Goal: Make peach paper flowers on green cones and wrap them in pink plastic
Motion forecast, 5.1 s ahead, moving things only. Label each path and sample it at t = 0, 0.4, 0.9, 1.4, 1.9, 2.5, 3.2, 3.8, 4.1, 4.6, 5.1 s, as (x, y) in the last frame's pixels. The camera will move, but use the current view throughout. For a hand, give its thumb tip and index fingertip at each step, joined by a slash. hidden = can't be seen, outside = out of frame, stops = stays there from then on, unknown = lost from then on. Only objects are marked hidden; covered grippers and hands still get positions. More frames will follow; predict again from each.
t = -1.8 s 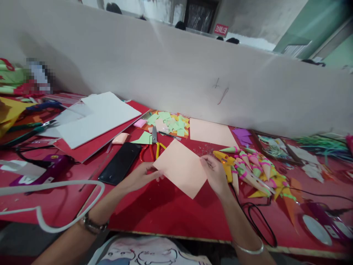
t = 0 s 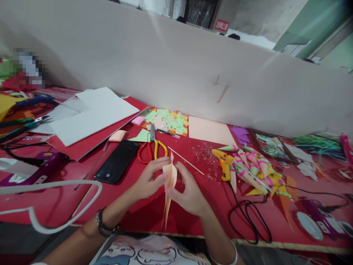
peach folding paper: (170, 180) (181, 171) (183, 175) (184, 175) (196, 170) (201, 170) (198, 166) (187, 178) (185, 177) (184, 182) (181, 179)
peach paper half sheet: hidden hidden (156, 180) (155, 179) (153, 173) (165, 170) (151, 163) (153, 149) (154, 143) stops
left hand: (168, 173)/(170, 169) (153, 153)/(152, 144) (164, 146)/(161, 156) (165, 147)/(158, 157) (152, 148)/(151, 152) (160, 158)/(159, 167) (137, 145)/(137, 154) unknown
right hand: (166, 188)/(167, 174) (192, 163)/(188, 166) (198, 162)/(193, 169) (200, 162)/(198, 171) (215, 160)/(211, 168) (216, 165)/(211, 156) (210, 167)/(206, 164) (200, 179)/(207, 167) (202, 186)/(194, 179) (196, 190)/(192, 191) (183, 177)/(185, 180)

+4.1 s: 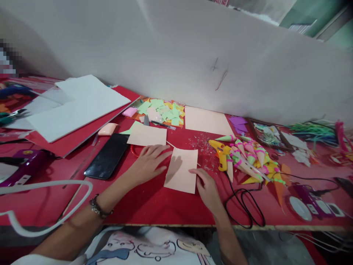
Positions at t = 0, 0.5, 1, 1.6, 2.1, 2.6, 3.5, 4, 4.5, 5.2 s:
left hand: (165, 164)/(172, 152) (170, 187)/(179, 165) (172, 185)/(177, 163) (173, 186)/(176, 160) (172, 189)/(176, 162) (169, 192)/(175, 169) (164, 194)/(176, 172) (165, 195)/(177, 171) (165, 194)/(177, 171) (175, 178)/(178, 176)
right hand: (199, 178)/(190, 172) (192, 182)/(188, 183) (179, 169)/(181, 172) (179, 167)/(181, 171) (179, 167)/(181, 170) (179, 166)/(181, 170) (173, 196)/(166, 191) (193, 188)/(183, 179) (197, 174)/(194, 165) (191, 181)/(191, 178)

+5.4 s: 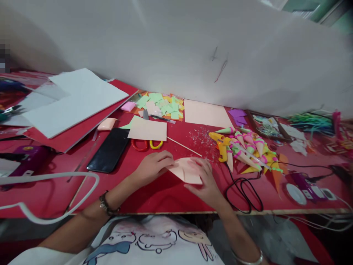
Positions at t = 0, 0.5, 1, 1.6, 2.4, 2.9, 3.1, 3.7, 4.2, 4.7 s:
peach folding paper: (186, 171) (177, 176) (173, 171) (172, 169) (169, 169) (171, 169) (172, 169) (172, 168) (187, 172) (184, 172)
left hand: (171, 165)/(174, 165) (167, 172)/(172, 173) (158, 184)/(166, 179) (160, 175)/(154, 176) (143, 179)/(158, 178) (140, 181)/(154, 180) (140, 181)/(153, 180) (159, 169)/(167, 167) (175, 170)/(178, 164) (175, 169)/(179, 162)
right hand: (187, 183)/(188, 163) (187, 180)/(181, 177) (176, 184)/(171, 179) (175, 174)/(177, 175) (176, 176)/(170, 165) (194, 185)/(178, 178) (199, 184)/(185, 178) (178, 173)/(173, 172) (193, 159)/(188, 166) (190, 164)/(185, 164)

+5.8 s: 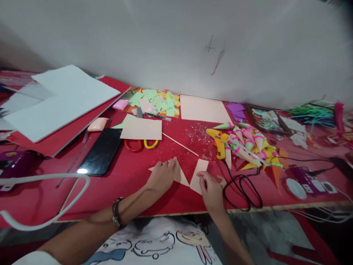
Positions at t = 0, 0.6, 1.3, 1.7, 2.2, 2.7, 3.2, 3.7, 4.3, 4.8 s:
peach folding paper: (178, 174) (172, 173) (166, 169) (168, 166) (167, 185) (171, 180) (170, 170) stops
small peach paper strip: (199, 175) (186, 155) (151, 97) (148, 102) stops
left hand: (170, 169)/(177, 161) (177, 160)/(177, 161) (153, 101)/(153, 99) (160, 113)/(160, 109) (155, 193)/(174, 170) (157, 185)/(166, 181) (159, 179)/(164, 177) (159, 172)/(151, 178) (158, 170)/(151, 176) (156, 171)/(151, 174)
right hand: (201, 177)/(196, 177) (184, 165)/(179, 161) (170, 178)/(172, 159) (178, 173)/(177, 155) (182, 177)/(174, 181) (181, 180)/(175, 181) (180, 178)/(177, 179) (178, 170)/(184, 178) (179, 168)/(183, 174) (178, 166)/(182, 172)

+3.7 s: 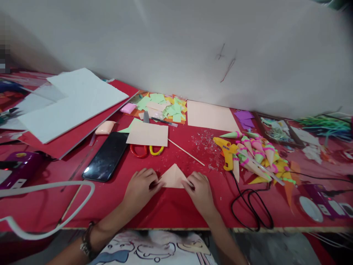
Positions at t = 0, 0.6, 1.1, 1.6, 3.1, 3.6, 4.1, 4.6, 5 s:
peach folding paper: (174, 178) (174, 177) (173, 177) (173, 177) (175, 179) (170, 177) (175, 145) (176, 141) (174, 152)
left hand: (163, 181)/(156, 186) (163, 179)/(155, 185) (161, 179)/(155, 182) (154, 182)/(166, 177) (157, 186)/(168, 172) (156, 170)/(160, 174) (167, 150)/(171, 140) (169, 149)/(166, 146) (169, 154)/(165, 139)
right hand: (184, 180)/(189, 189) (184, 178)/(188, 184) (184, 176)/(187, 182) (183, 177)/(183, 174) (189, 188)/(188, 173) (194, 193)/(175, 181) (186, 151)/(187, 157) (182, 150)/(184, 145) (187, 152)/(186, 157)

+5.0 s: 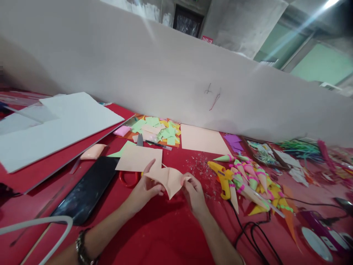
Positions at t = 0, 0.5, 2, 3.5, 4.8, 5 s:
peach folding paper: (169, 180) (168, 177) (170, 182) (165, 190) (159, 188) (161, 190)
left hand: (164, 183)/(160, 165) (162, 181)/(156, 179) (166, 186)/(167, 184) (167, 189)/(172, 193) (165, 184)/(165, 200) (169, 193)/(166, 205)
right hand: (183, 179)/(182, 186) (180, 179)/(181, 180) (169, 190)/(167, 192) (165, 195)/(164, 190) (173, 185)/(169, 194) (176, 183)/(172, 196)

